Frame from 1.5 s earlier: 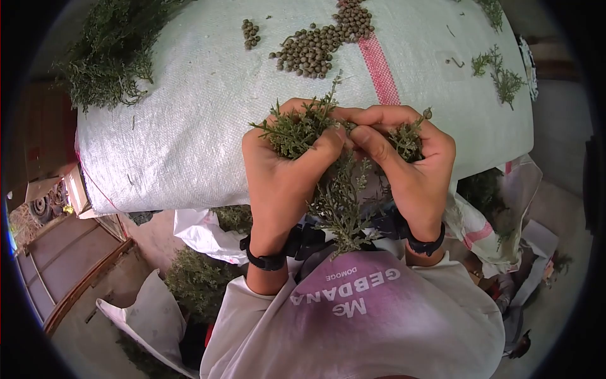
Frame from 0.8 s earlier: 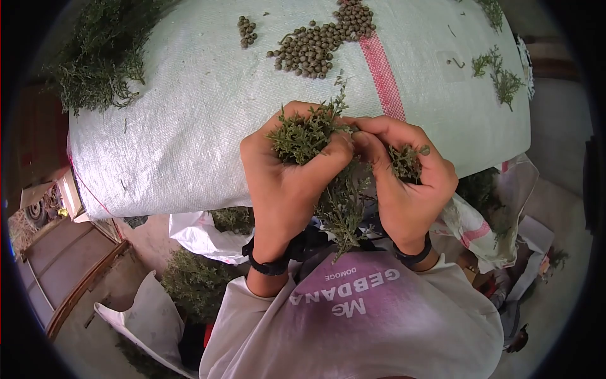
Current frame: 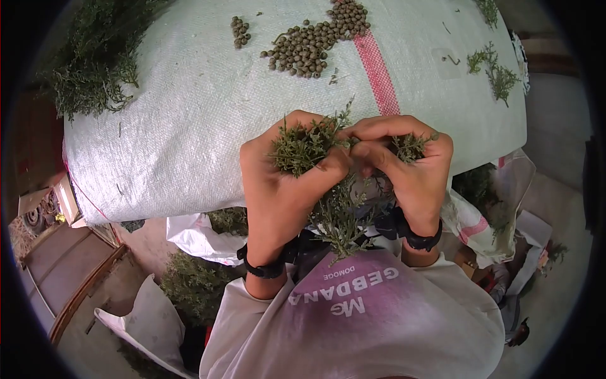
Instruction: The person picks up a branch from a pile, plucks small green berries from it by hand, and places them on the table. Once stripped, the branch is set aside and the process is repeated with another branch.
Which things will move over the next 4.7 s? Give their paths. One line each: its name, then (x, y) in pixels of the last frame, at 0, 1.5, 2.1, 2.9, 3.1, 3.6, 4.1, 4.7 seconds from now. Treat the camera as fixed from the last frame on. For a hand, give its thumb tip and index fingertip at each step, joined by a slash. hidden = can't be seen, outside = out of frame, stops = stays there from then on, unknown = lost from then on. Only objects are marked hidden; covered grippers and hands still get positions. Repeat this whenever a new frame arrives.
large bunch of green juniper sprigs: (314, 163) (307, 161) (306, 161) (299, 161) (297, 160) (307, 161) (310, 160) (255, 159)
small bunch of juniper sprigs with berries: (407, 150) (405, 146) (401, 150) (396, 148) (396, 146) (408, 137) (404, 140) (405, 156)
left hand: (338, 152)/(331, 139) (341, 146)/(332, 135) (332, 149)/(329, 144) (325, 143)/(323, 136) (327, 145)/(329, 136) (340, 154)/(338, 133) (346, 152)/(339, 137) (278, 119)/(276, 117)
right hand: (357, 146)/(361, 130) (354, 145)/(358, 130) (350, 161)/(356, 143) (341, 158)/(350, 147) (344, 153)/(350, 145) (359, 149)/(369, 137) (355, 158)/(362, 133) (361, 169)/(375, 120)

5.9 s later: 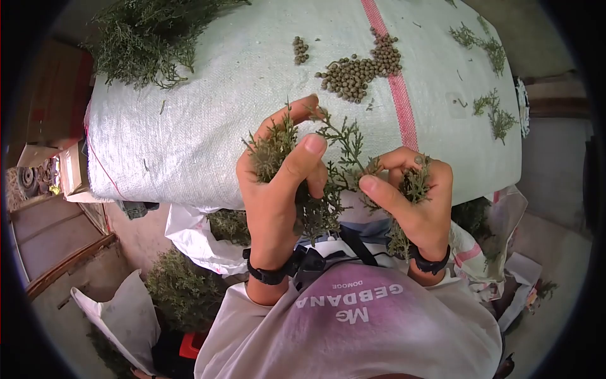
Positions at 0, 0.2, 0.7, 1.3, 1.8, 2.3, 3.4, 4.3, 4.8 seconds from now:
large bunch of green juniper sprigs: (292, 169) (285, 169) (270, 169) (256, 188) (251, 179) (253, 176) (311, 193) (322, 195) (325, 186)
small bunch of juniper sprigs with berries: (413, 186) (404, 188) (372, 197) (387, 51) (375, 41) (378, 45) (405, 188) stops
left hand: (315, 132)/(309, 108) (304, 138)/(303, 121) (263, 138)/(264, 126) (251, 164)/(252, 157) (247, 147)/(250, 149) (250, 147)/(252, 147) (337, 183)/(330, 166) (344, 178)/(337, 171) (342, 175)/(337, 164)
right hand: (365, 183)/(375, 179) (355, 184)/(371, 185) (326, 185)/(350, 192) (365, 48)/(369, 43) (355, 44)/(360, 38) (357, 49)/(362, 42) (353, 178)/(355, 162) (360, 165)/(348, 157) (358, 169)/(354, 157)

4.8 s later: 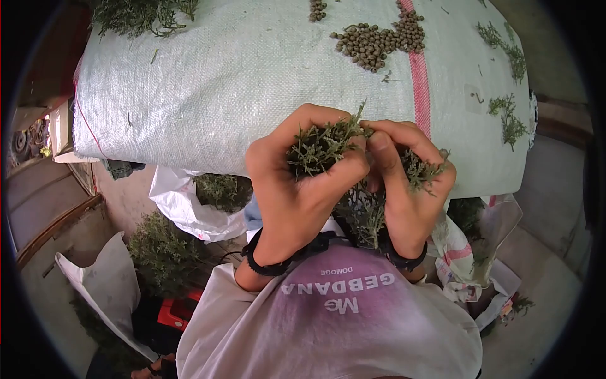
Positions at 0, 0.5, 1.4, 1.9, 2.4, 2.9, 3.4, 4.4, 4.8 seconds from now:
large bunch of green juniper sprigs: (329, 156) (324, 151) (335, 151) (319, 157) (293, 186) (242, 174) (238, 143) (234, 133) (245, 134)
small bunch of juniper sprigs with berries: (419, 172) (407, 181) (425, 180) (431, 199) (387, 221) (404, 208) (385, 189) (435, 15) (395, 23)
left hand: (352, 147)/(347, 132) (344, 139)/(342, 132) (358, 150)/(357, 133) (314, 93)/(338, 102) (275, 129)/(321, 152) (300, 189)/(268, 155) (270, 102)/(286, 86) (226, 88)/(238, 82) (240, 89)/(254, 89)
right hand: (370, 142)/(367, 128) (375, 135)/(375, 119) (390, 143)/(394, 128) (441, 153)/(428, 146) (343, 195)/(351, 175) (376, 172)/(378, 165) (334, 178)/(343, 161) (403, 11)/(403, 1) (371, 27)/(390, 21)

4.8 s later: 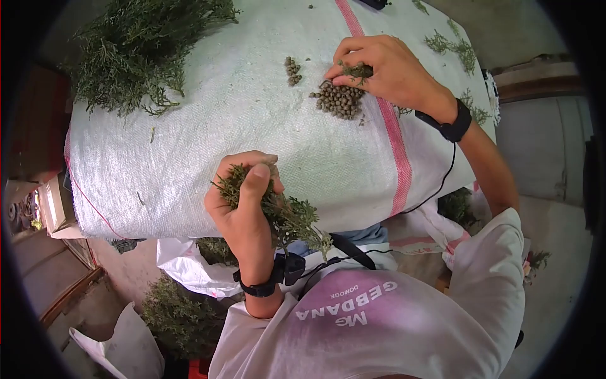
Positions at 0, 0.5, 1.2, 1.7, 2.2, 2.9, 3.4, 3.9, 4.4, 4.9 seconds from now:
large bunch of green juniper sprigs: (267, 201) (298, 203) (361, 236) (357, 244) (359, 238) (368, 219) (350, 209) (346, 218) (282, 203) (301, 196)
small bunch of juniper sprigs with berries: (360, 73) (417, 110) (448, 206) (438, 206) (441, 203) (448, 194) (472, 213) (415, 202) (444, 186) (395, 192)
left hand: (255, 165)/(264, 162) (299, 163)/(304, 165) (385, 207)/(381, 198) (381, 211)/(382, 205) (378, 208)/(381, 199) (394, 209)/(396, 192) (318, 143)/(349, 140) (313, 174)/(359, 148) (293, 161)/(292, 167) (307, 150)/(309, 141)
right hand: (341, 82)/(356, 72) (375, 127)/(372, 117) (397, 214)/(406, 192) (391, 218)/(397, 193) (385, 212)/(399, 194) (401, 204)/(410, 186) (482, 161)/(470, 156) (368, 212)/(371, 205) (407, 175)/(405, 165) (355, 192)/(356, 176)

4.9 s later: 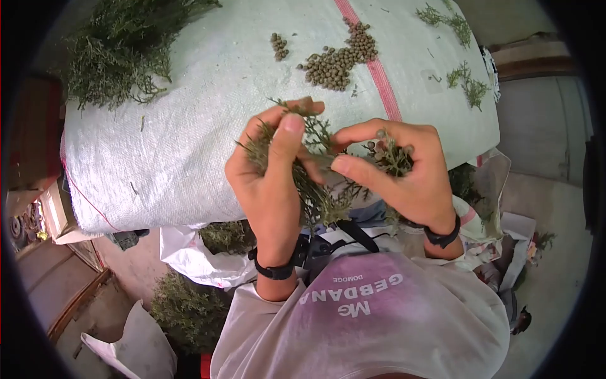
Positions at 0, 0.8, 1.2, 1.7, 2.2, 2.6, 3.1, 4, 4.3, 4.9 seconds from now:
large bunch of green juniper sprigs: (289, 166) (285, 163) (291, 169) (339, 176) (366, 194) (366, 192) (358, 182) (370, 177) (372, 169) (354, 181)
small bunch of juniper sprigs with berries: (392, 158) (375, 88) (371, 85) (434, 142) (449, 168) (446, 178) (437, 158) (447, 150) (446, 155) (416, 141)
left hand: (292, 116)/(294, 108) (277, 118)/(284, 120) (290, 124)/(293, 124) (367, 141)/(362, 133) (399, 161)/(393, 161) (394, 161)/(383, 158) (382, 148)/(376, 140) (396, 149)/(387, 146) (402, 138)/(396, 125) (325, 112)/(356, 97)
right hand: (349, 160)/(348, 142) (352, 92)/(357, 83) (353, 86)/(355, 76) (400, 119)/(381, 119) (416, 144)/(396, 138) (409, 150)/(400, 141) (399, 134)/(389, 124) (402, 151)/(404, 142) (407, 169)/(410, 112) (374, 147)/(373, 129)

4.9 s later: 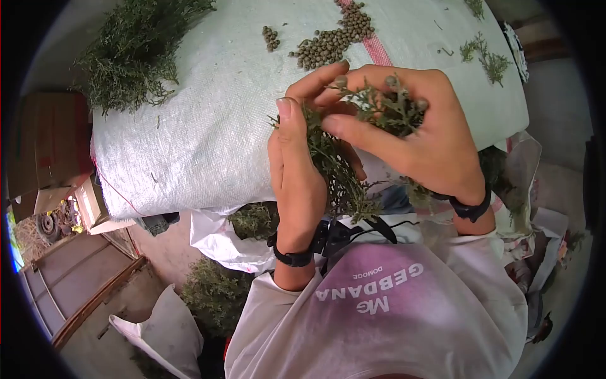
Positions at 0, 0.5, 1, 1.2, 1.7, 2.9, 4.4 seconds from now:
large bunch of green juniper sprigs: (327, 161) (307, 149) (308, 145) (305, 142) (279, 126) (281, 130) (331, 165)
small bunch of juniper sprigs with berries: (398, 114) (447, 93) (420, 79) (405, 72) (366, 21) (335, 13) (444, 113)
left hand: (275, 94)/(331, 75) (250, 108)/(295, 103) (334, 100)/(328, 71) (322, 97)/(325, 79) (267, 91)/(279, 91) (262, 86)/(268, 88) (357, 119)/(348, 114)
right hand: (348, 124)/(345, 105) (406, 34)/(393, 35) (359, 84)/(364, 84) (342, 85)/(351, 85) (312, 25)/(306, 15) (318, 20)/(329, 4) (381, 113)/(377, 96)

